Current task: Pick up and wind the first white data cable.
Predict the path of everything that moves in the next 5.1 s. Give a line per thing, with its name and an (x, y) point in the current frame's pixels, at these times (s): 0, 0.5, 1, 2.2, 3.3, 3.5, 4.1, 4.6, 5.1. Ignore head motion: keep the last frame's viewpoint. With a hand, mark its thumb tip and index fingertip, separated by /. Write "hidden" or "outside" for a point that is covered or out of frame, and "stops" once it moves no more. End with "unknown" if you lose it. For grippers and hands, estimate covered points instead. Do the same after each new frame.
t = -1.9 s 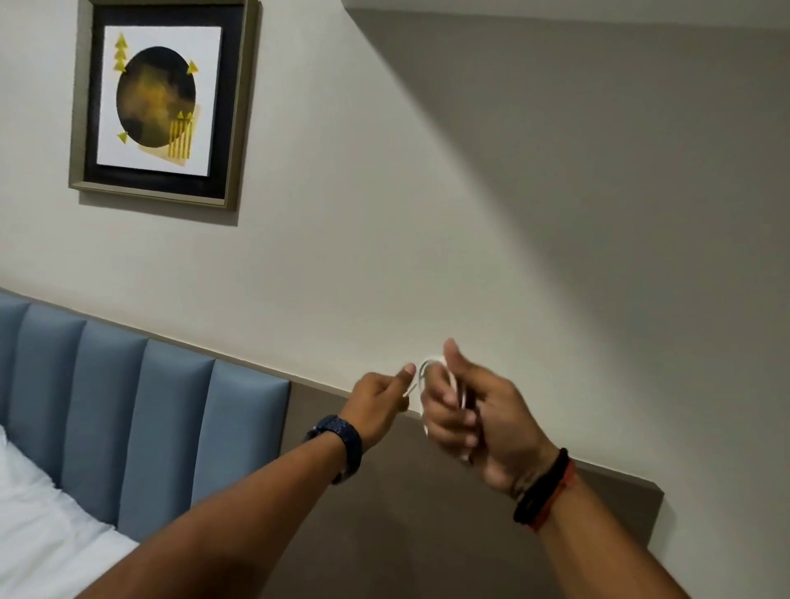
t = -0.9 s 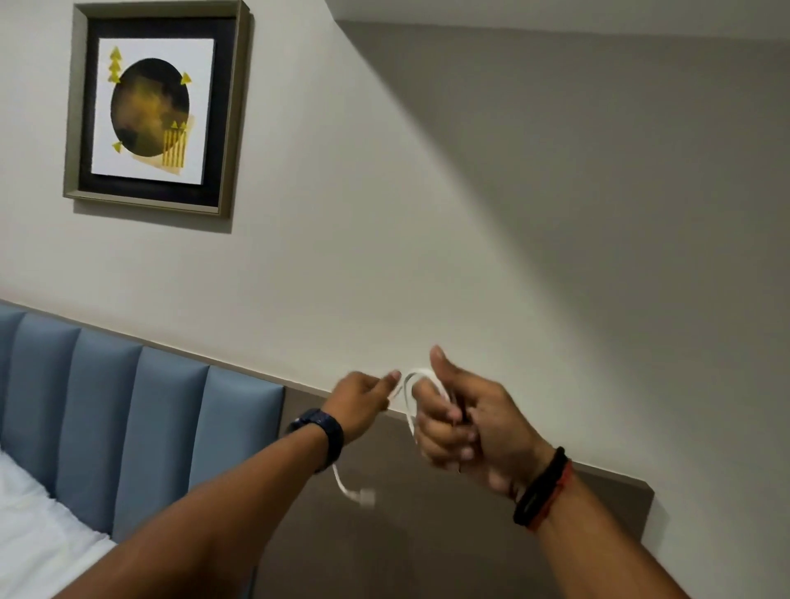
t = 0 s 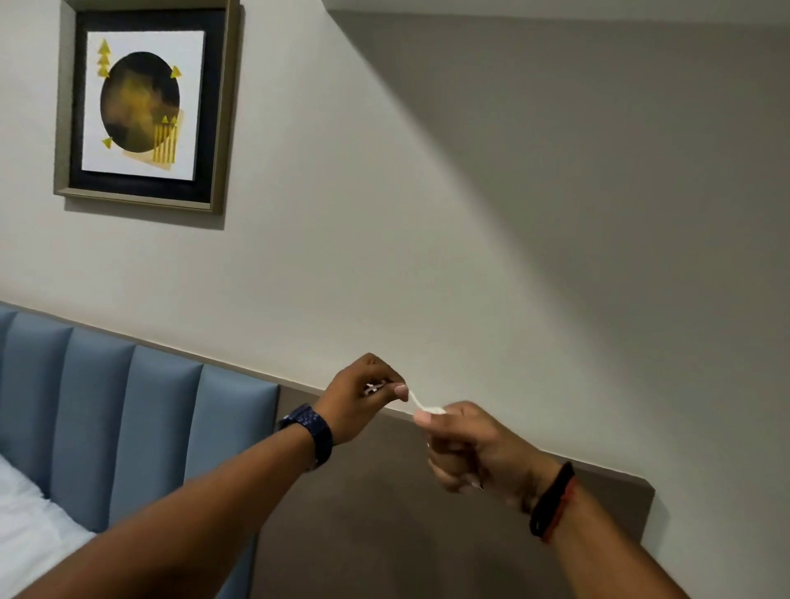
white data cable: (428, 408) (475, 374) (495, 368) (453, 409) (454, 416) (447, 417) (462, 425) (469, 411) (466, 416)
left hand: (404, 386)/(407, 395) (457, 429)/(465, 439) (457, 429)/(456, 417) (433, 397)/(441, 410) (438, 406)/(449, 412) (429, 411)/(443, 417) (445, 409)/(454, 427) (448, 384)/(455, 408) (440, 387)/(453, 411)
right hand: (413, 416)/(464, 439) (496, 344)/(510, 393) (469, 362)/(457, 377) (482, 375)/(444, 396) (453, 413)/(440, 419) (450, 413)/(436, 419) (453, 427)/(445, 433) (468, 407)/(462, 396) (470, 420)/(478, 393)

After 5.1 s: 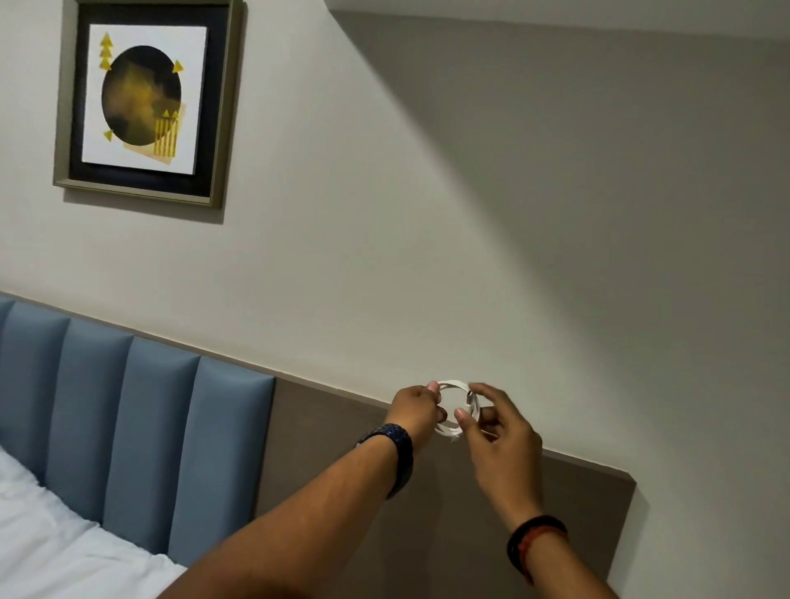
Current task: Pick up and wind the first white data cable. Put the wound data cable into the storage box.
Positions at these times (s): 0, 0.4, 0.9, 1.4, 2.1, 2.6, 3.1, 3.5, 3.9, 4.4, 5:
white data cable: (456, 408) (456, 412) (453, 418) (459, 469) (478, 538) outside outside outside outside outside outside
left hand: (431, 379)/(443, 402) (430, 390)/(440, 410) (436, 407)/(440, 419) (443, 457)/(439, 453) (465, 538)/(460, 523) outside outside outside outside outside outside
right hand: (459, 411)/(467, 385) (469, 421)/(477, 415) (483, 428)/(491, 430) (486, 470)/(494, 471) (505, 540)/(511, 539) outside outside outside outside outside outside

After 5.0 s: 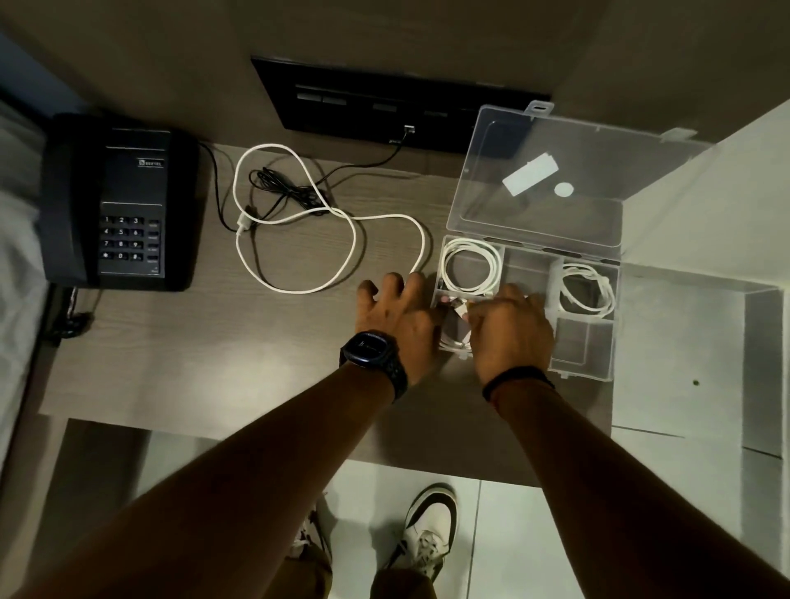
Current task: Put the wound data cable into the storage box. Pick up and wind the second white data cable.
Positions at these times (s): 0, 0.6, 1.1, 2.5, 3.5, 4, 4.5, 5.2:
left hand: (446, 333)/(445, 304) (415, 309)/(392, 311) (398, 275)/(393, 289) unknown
right hand: (480, 319)/(475, 319) (464, 316)/(472, 306) (450, 310)/(450, 283) unknown

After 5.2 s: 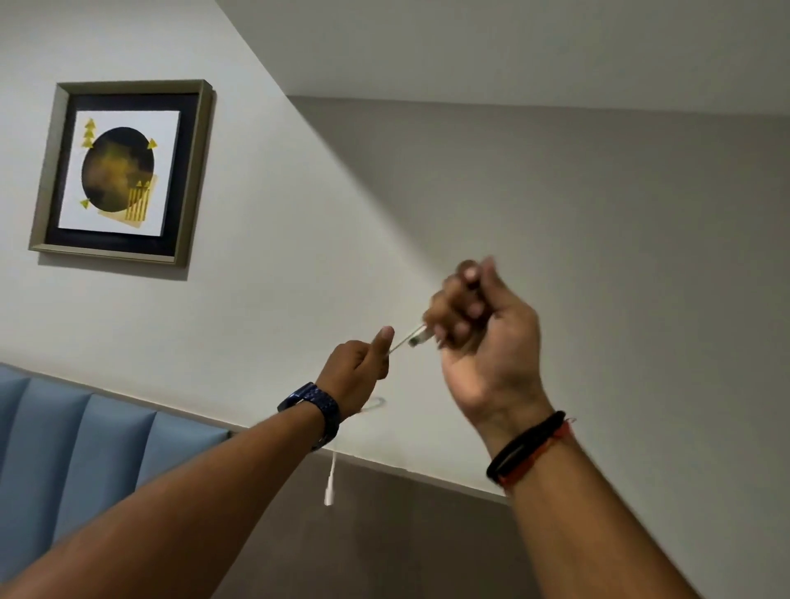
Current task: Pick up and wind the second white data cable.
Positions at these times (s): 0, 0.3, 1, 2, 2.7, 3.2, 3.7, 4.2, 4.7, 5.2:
white data cable: (413, 337) (547, 341) (425, 346) (459, 341) (459, 395) (439, 406) (439, 408) (443, 413) (434, 421) (430, 427)
left hand: (393, 328)/(375, 384) (417, 361)/(370, 388) (390, 348)/(376, 406) (418, 379)/(421, 408) (387, 388)/(385, 388) (423, 402)/(434, 408) (422, 394)/(429, 398) (426, 397)/(429, 400) (422, 403)/(425, 415) (416, 407)/(419, 425)
right hand: (476, 259)/(469, 283) (513, 312)/(513, 317) (462, 283)/(457, 303) (487, 288)/(462, 313) (469, 350)/(436, 413) (448, 363)/(425, 402) (467, 373)/(434, 388) (465, 391)/(462, 397) (442, 394)/(430, 413) (441, 451)/(438, 437)

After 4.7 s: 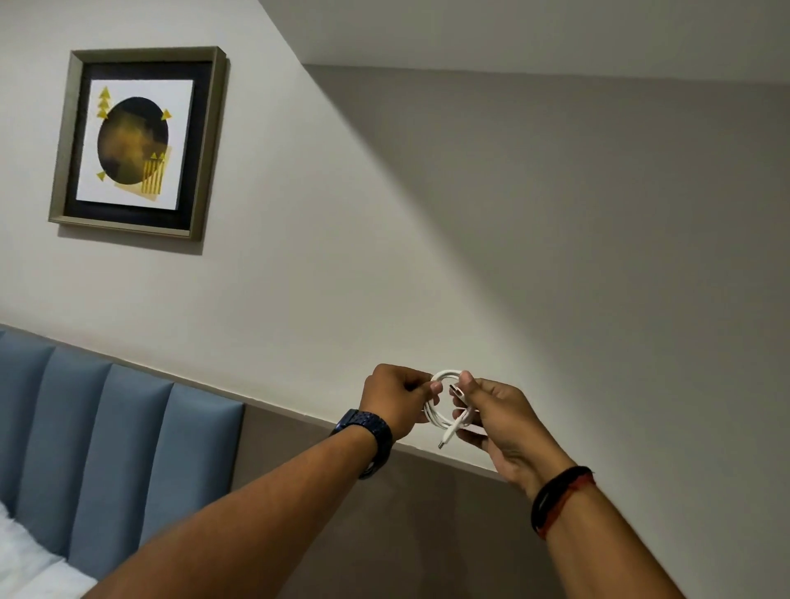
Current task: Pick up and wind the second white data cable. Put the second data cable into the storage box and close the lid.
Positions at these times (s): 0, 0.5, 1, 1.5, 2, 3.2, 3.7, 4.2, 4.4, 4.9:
white data cable: (449, 400) (445, 406) (439, 431) (457, 488) outside outside outside outside outside outside
left hand: (437, 382)/(440, 394) (431, 386)/(434, 404) (425, 415)/(428, 424) (444, 477)/(443, 483) (466, 593)/outside outside outside outside outside outside
right hand: (458, 374)/(446, 392) (456, 430)/(453, 416) (460, 461)/(451, 438) (481, 502)/(469, 494) outside outside outside outside outside outside

